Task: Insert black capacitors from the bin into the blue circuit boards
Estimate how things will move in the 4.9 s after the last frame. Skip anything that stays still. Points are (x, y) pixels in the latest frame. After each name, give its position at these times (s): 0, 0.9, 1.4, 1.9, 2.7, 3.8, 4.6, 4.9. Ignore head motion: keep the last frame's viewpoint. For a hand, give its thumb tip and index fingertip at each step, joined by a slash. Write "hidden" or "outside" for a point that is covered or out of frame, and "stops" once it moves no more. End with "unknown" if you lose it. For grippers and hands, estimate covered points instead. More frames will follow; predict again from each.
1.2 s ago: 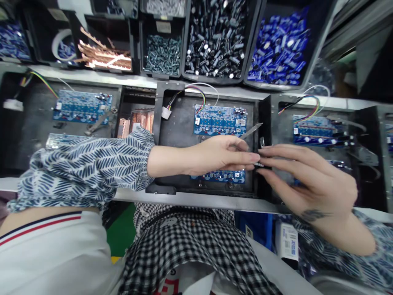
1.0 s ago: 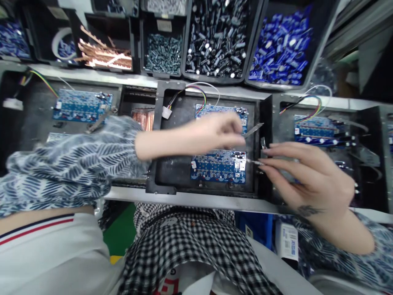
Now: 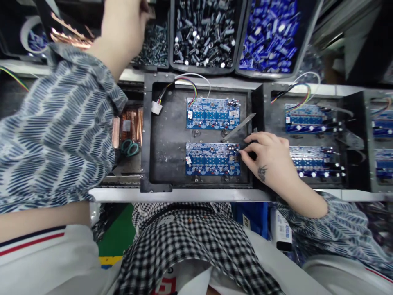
small dark green capacitor: hidden (237, 120) (241, 105) (239, 105) hidden hidden hidden hidden
small dark green capacitor: hidden hidden hidden hidden (238, 134) (239, 148) hidden hidden
toothed copper strip: hidden hidden hidden hidden hidden (148, 24) (222, 83) (201, 76)
toothed copper strip: hidden hidden hidden hidden hidden (145, 28) (215, 82) (198, 72)
left hand: (153, 15)/(153, 21) (251, 115)/(235, 125) (155, 46)/(155, 37) (174, 30)/(178, 33) (186, 99)/(182, 96) (143, 50)/(147, 58) (215, 97)/(213, 106) (190, 86)/(193, 91)
right hand: (240, 150)/(242, 157) (239, 120)/(233, 120) (240, 102)/(240, 106) (238, 104)/(240, 107) (240, 134)/(237, 135) (240, 149)/(238, 152) (224, 108)/(213, 107) (210, 109)/(205, 111)

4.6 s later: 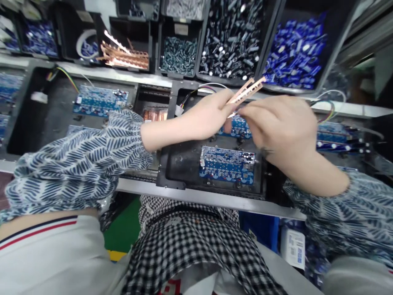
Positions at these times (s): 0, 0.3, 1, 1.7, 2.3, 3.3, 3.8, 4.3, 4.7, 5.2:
flat metal lever: (255, 137) (255, 137) (255, 137) (255, 137) (255, 137) (255, 137) (255, 137) (264, 131) (263, 151) (263, 151)
toothed copper strip: (247, 93) (226, 86) (243, 80) (221, 119) (230, 123) stops
toothed copper strip: (239, 92) (223, 82) (228, 76) (201, 83) (220, 158) (224, 164) stops
left hand: (238, 105)/(235, 113) (215, 94)/(217, 99) (220, 94)/(228, 96) (191, 97)/(203, 98) (200, 135)/(212, 131) unknown
right hand: (247, 116)/(236, 114) (230, 116)/(224, 118) (232, 96)/(226, 91) (222, 127)/(215, 128) (237, 165)/(226, 164) (233, 173)/(226, 172) (230, 175)/(223, 175) (235, 148)/(234, 149) (264, 162)/(258, 161) (242, 150)/(232, 136)

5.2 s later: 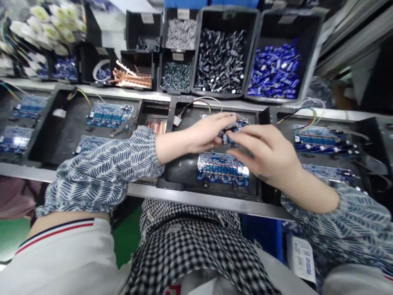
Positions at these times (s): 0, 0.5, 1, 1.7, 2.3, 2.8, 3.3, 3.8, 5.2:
handful of black capacitors: (227, 134) (225, 156) (224, 159) (223, 160) (222, 163) (225, 155) (224, 155) (224, 161) (221, 162)
black capacitor: (232, 136) (245, 130) stops
black capacitor: hidden hidden hidden (245, 140) (244, 139) (241, 139) (243, 139) (247, 138) (255, 140)
left hand: (238, 116)/(244, 119) (233, 147)/(236, 152) (236, 153)/(235, 156) (231, 151)/(239, 157) (236, 157)/(236, 157) (237, 159)/(233, 155) (236, 158)/(233, 155) (229, 160)/(237, 157) (234, 158)/(238, 163)
right hand: (231, 150)/(221, 139) (247, 131)/(243, 132) (240, 132)/(239, 131) (247, 140)/(244, 140) (245, 138)/(243, 138) (243, 140)/(240, 142) (242, 140)/(240, 140) (247, 141)/(243, 140) (253, 145)/(248, 140)

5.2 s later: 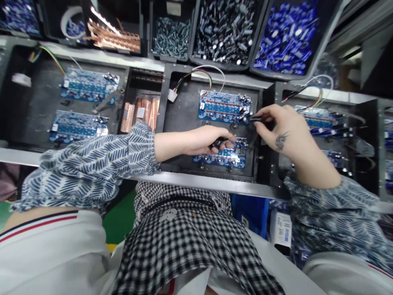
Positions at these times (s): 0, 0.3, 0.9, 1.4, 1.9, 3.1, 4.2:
handful of black capacitors: (219, 143) (211, 184) (224, 174) (224, 179) (222, 184) hidden (238, 144)
black capacitor: (256, 119) (252, 121) (247, 120) (244, 122) stops
black capacitor: hidden hidden (235, 164) (236, 168) (239, 154) stops
left hand: (233, 138)/(237, 144) (232, 170)/(234, 173) (233, 165)/(238, 166) (232, 167)/(231, 174) (236, 176)/(233, 182) (234, 189)/(238, 190) (239, 142)/(247, 142)
right hand: (253, 125)/(249, 120) (251, 124)/(248, 118) (248, 124)/(248, 123) (235, 166)/(230, 160) (239, 155)/(234, 157) (241, 164)/(242, 164) (247, 159)/(244, 157)

